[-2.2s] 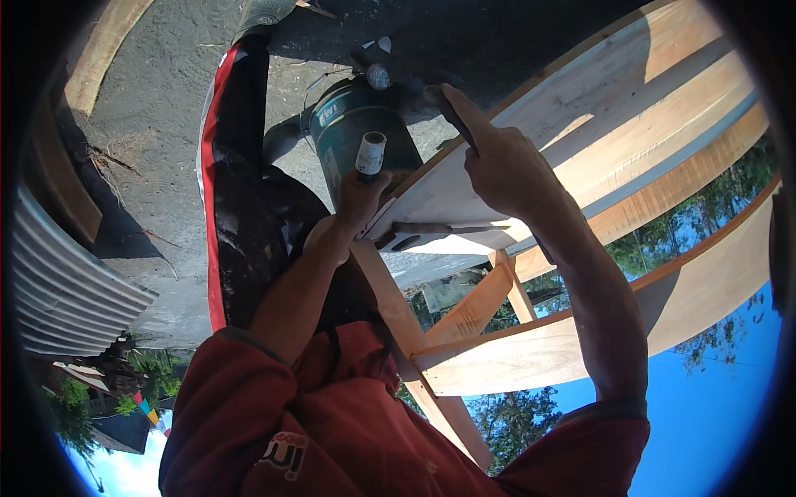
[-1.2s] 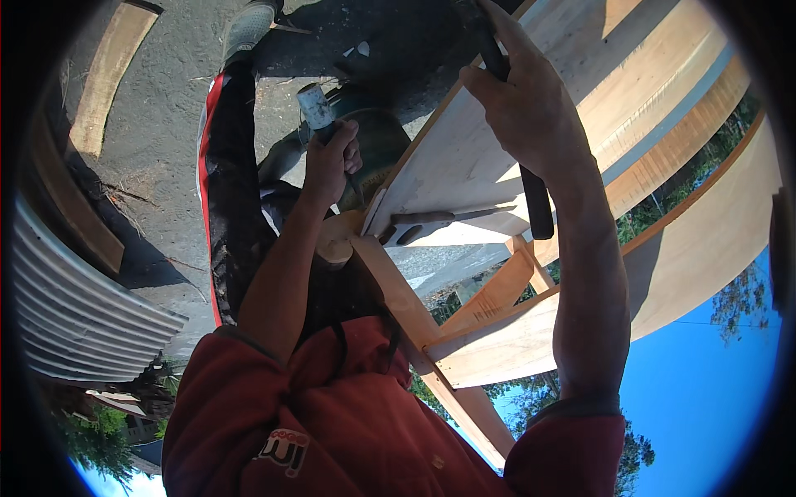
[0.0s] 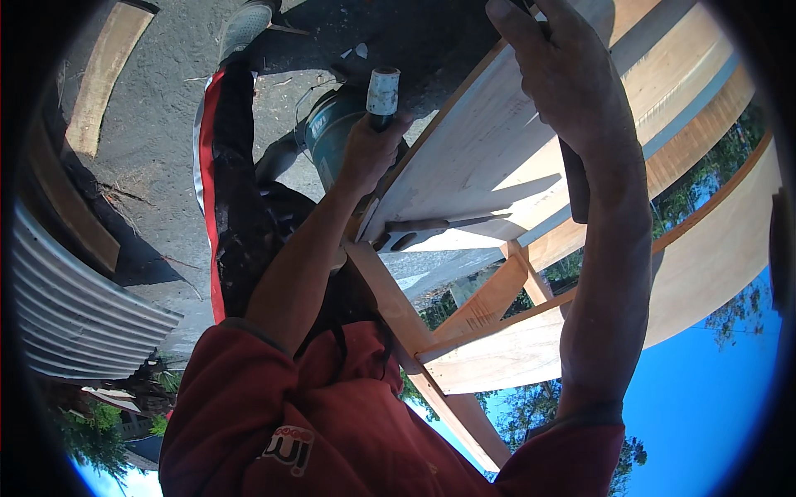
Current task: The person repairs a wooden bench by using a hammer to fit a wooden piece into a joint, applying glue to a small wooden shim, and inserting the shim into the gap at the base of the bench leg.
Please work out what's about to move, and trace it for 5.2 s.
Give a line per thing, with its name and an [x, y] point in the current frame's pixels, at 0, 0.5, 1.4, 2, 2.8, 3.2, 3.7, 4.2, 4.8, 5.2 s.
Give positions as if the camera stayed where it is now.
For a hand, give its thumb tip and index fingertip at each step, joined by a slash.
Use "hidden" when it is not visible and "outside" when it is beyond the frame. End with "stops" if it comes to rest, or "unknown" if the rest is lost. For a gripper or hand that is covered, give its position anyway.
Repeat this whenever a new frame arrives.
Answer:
claw hammer: [537, 17] [558, 15] [488, 68] [540, 3] [423, 107] [409, 109] [456, 13] [396, 153] [447, 46] [400, 168]
chisel with white-capped handle: [378, 122] [390, 123] [366, 136] [367, 128] [370, 133] [363, 143] [360, 146] [351, 162] [340, 159] [356, 173]
left hand: [411, 116]/[400, 131] [421, 119]/[411, 128] [397, 131]/[390, 143] [397, 118]/[390, 133] [396, 124]/[393, 139] [389, 134]/[387, 146] [385, 134]/[381, 150] [375, 148]/[372, 162] [367, 141]/[364, 157] [381, 159]/[377, 169]
right hand: [503, 5]/outside [542, 14]/outside [482, 81]/[476, 39] outside [416, 97]/[410, 57] [419, 117]/[402, 83] [447, 18]/outside [427, 175]/[384, 122] [420, 61]/outside [425, 180]/[369, 126]

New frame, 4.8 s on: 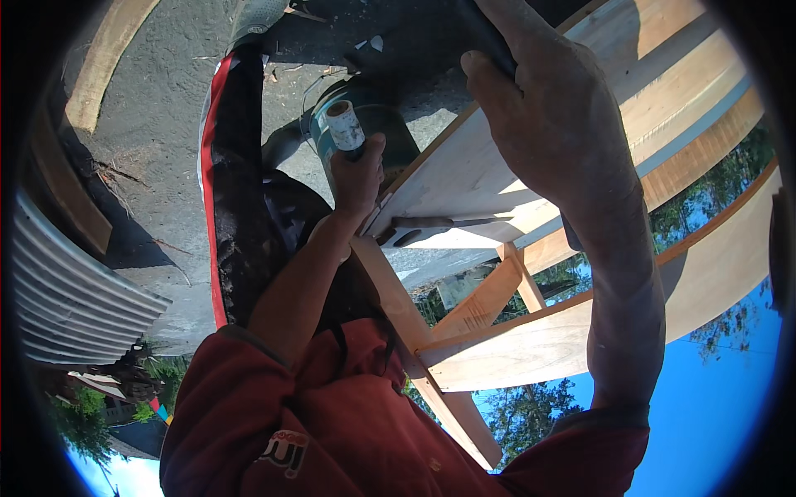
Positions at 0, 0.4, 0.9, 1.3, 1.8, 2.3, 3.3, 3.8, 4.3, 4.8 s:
claw hammer: [498, 53] [425, 165] [503, 45] outside [398, 118] outside [465, 97] [545, 32] [430, 164] [483, 121]
chisel with white-capped handle: [353, 150] [368, 166] [348, 135] [358, 132] [366, 149] [376, 143] [371, 157] [375, 155] [378, 162] [372, 167]
left hand: [382, 135]/[378, 151] [395, 154]/[389, 164] [381, 122]/[372, 136] [388, 122]/[382, 138] [395, 134]/[395, 143] [401, 138]/[399, 148] [402, 148]/[398, 157] [400, 152]/[393, 163] [405, 160]/[396, 169] [401, 158]/[394, 168]
right hand: [469, 63]/outside [447, 179]/[399, 120] [487, 47]/outside outside [407, 124]/[384, 81] [449, 51]/outside [459, 101]/[425, 27] [506, 36]/outside [455, 189]/[423, 128] [488, 137]/[470, 62]

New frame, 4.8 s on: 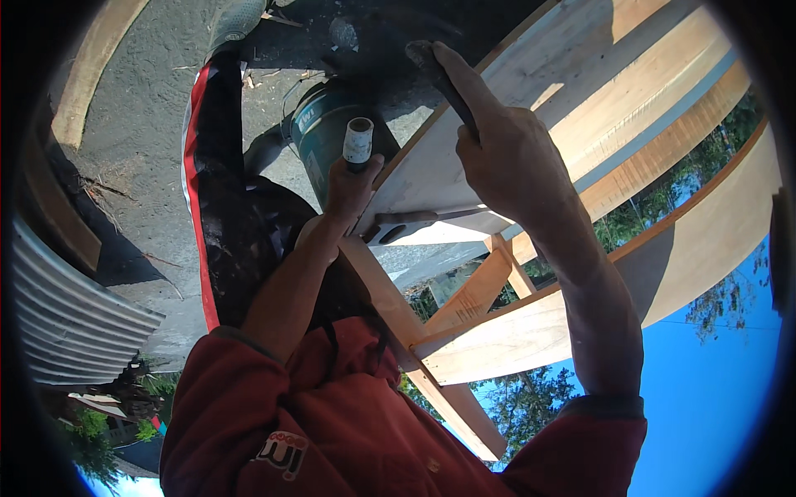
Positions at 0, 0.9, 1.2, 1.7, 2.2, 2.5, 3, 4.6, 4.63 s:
claw hammer: [464, 113] [464, 112] [499, 92] [414, 175] [426, 139] [517, 149] [467, 168] stops
chisel with white-capped handle: [356, 165] [358, 163] [352, 163] [358, 167] [356, 173] [356, 171] [351, 170] [417, 133] [392, 128]
left hand: [385, 155]/[377, 165] [385, 162]/[375, 169] [380, 160]/[372, 171] [380, 164]/[370, 171] [384, 166]/[375, 175] [383, 170]/[375, 179] [376, 169]/[368, 178] [414, 119]/[430, 121] [388, 112]/[399, 113]
right hand: [470, 129]/[450, 54] [466, 135]/[466, 64] [489, 124]/[490, 51] [434, 206]/[415, 142] [449, 172]/[426, 104] [491, 149]/[542, 128] [416, 194]/[450, 175] [349, 201]/[359, 201] [350, 200]/[360, 201]

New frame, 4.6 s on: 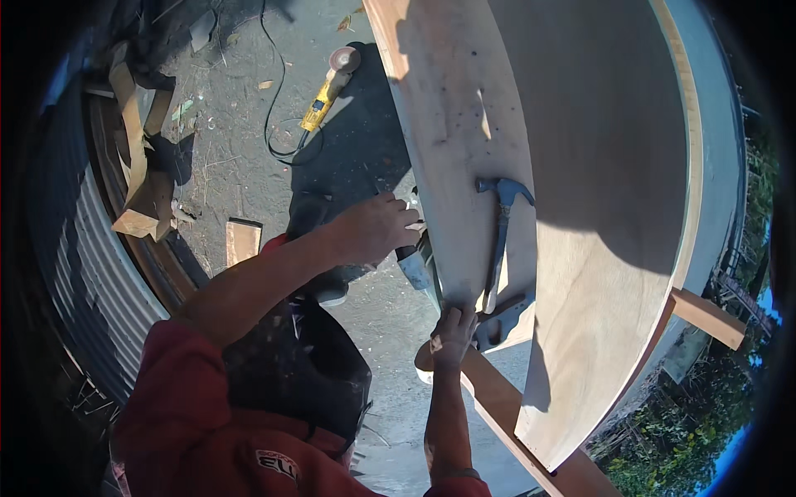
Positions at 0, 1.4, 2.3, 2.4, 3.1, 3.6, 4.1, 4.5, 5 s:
chisel with white-capped handle: [405, 250] [375, 214] stops
thin wooden shim: hidden [454, 315] [456, 314] [455, 315] [458, 318] [460, 325] stops
left hand: [395, 242]/[403, 238] [443, 284]/[448, 291] [443, 286]/[446, 293] [443, 286]/[445, 293] [450, 287]/[457, 301] [454, 299]/[462, 315] [439, 305]/[457, 316] [448, 320]/[464, 332] [450, 334]/[453, 328]
right hand: [446, 315]/[452, 313] [425, 305]/[440, 310] [458, 327]/[461, 305] [456, 327]/[463, 306] [457, 324]/[467, 314] [459, 329]/[466, 319] [458, 339]/[466, 315] [461, 333]/[469, 319] [463, 329]/[473, 315]

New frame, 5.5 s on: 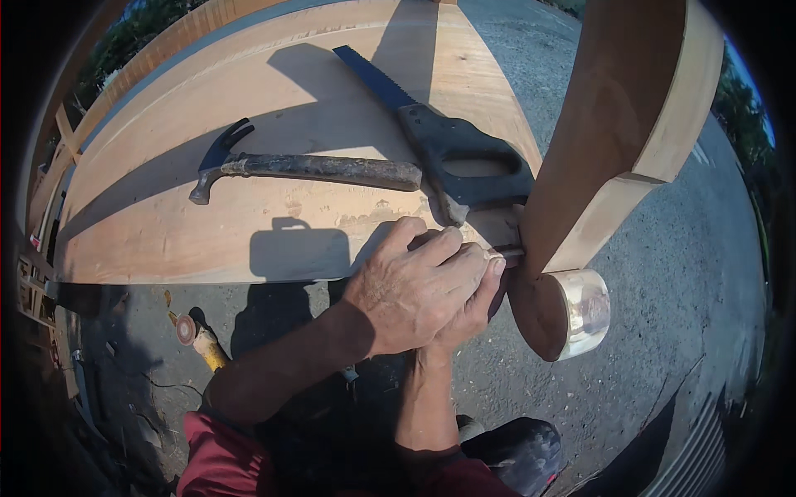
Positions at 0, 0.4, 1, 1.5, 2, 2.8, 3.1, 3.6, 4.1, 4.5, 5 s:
thin wooden shim: [493, 255] [490, 247] [497, 251] [497, 250] [477, 251] [492, 252] [498, 248] [500, 247] [492, 250] [499, 250] [467, 257]
left hand: [474, 291]/[487, 269] [461, 288]/[488, 257] [471, 265]/[497, 251] [461, 271]/[490, 251] [471, 256]/[484, 230] [483, 262]/[495, 236] [481, 257]/[488, 238] [485, 249]/[497, 206] [482, 263]/[476, 251] [485, 265]/[483, 249] [406, 291]/[429, 261]
right hand: [502, 267]/[475, 257] [459, 260]/[493, 242] [503, 270]/[487, 246] [507, 251]/[499, 237] [507, 254]/[503, 235] [511, 265]/[490, 253] [510, 262]/[483, 253] [481, 276]/[462, 264] [447, 262]/[442, 252] [460, 262]/[450, 253] [445, 262]/[447, 252]

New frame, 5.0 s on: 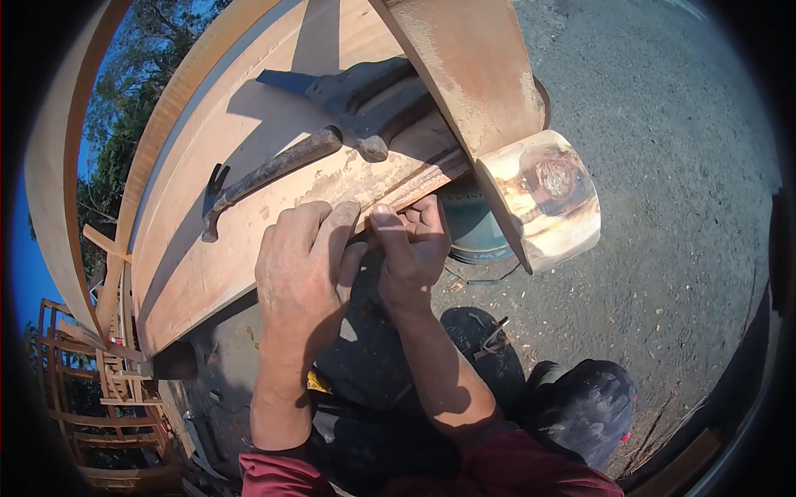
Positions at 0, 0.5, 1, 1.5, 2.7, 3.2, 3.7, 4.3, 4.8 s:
thin wooden shim: [404, 193] [409, 195] [393, 199] [343, 262] [339, 183] [316, 169] [396, 212] [219, 253] [214, 219]
small glue bottle: hidden hidden hidden hidden hidden hidden hidden [396, 281] [416, 265]
left hand: [354, 249]/[351, 213] [380, 232]/[373, 219] [354, 250]/[350, 225] [308, 316]/[305, 278] [301, 232]/[343, 231] [306, 228]/[331, 204] [371, 239]/[372, 199] [223, 279]/[216, 250] [217, 262]/[226, 231]
right hand: [381, 207]/[391, 197] [419, 186]/[416, 179] [423, 187]/[427, 194] [352, 269]/[345, 239] [428, 226]/[418, 200] [361, 242]/[359, 225] [422, 216]/[422, 204] [407, 286]/[403, 264] [415, 269]/[430, 243]

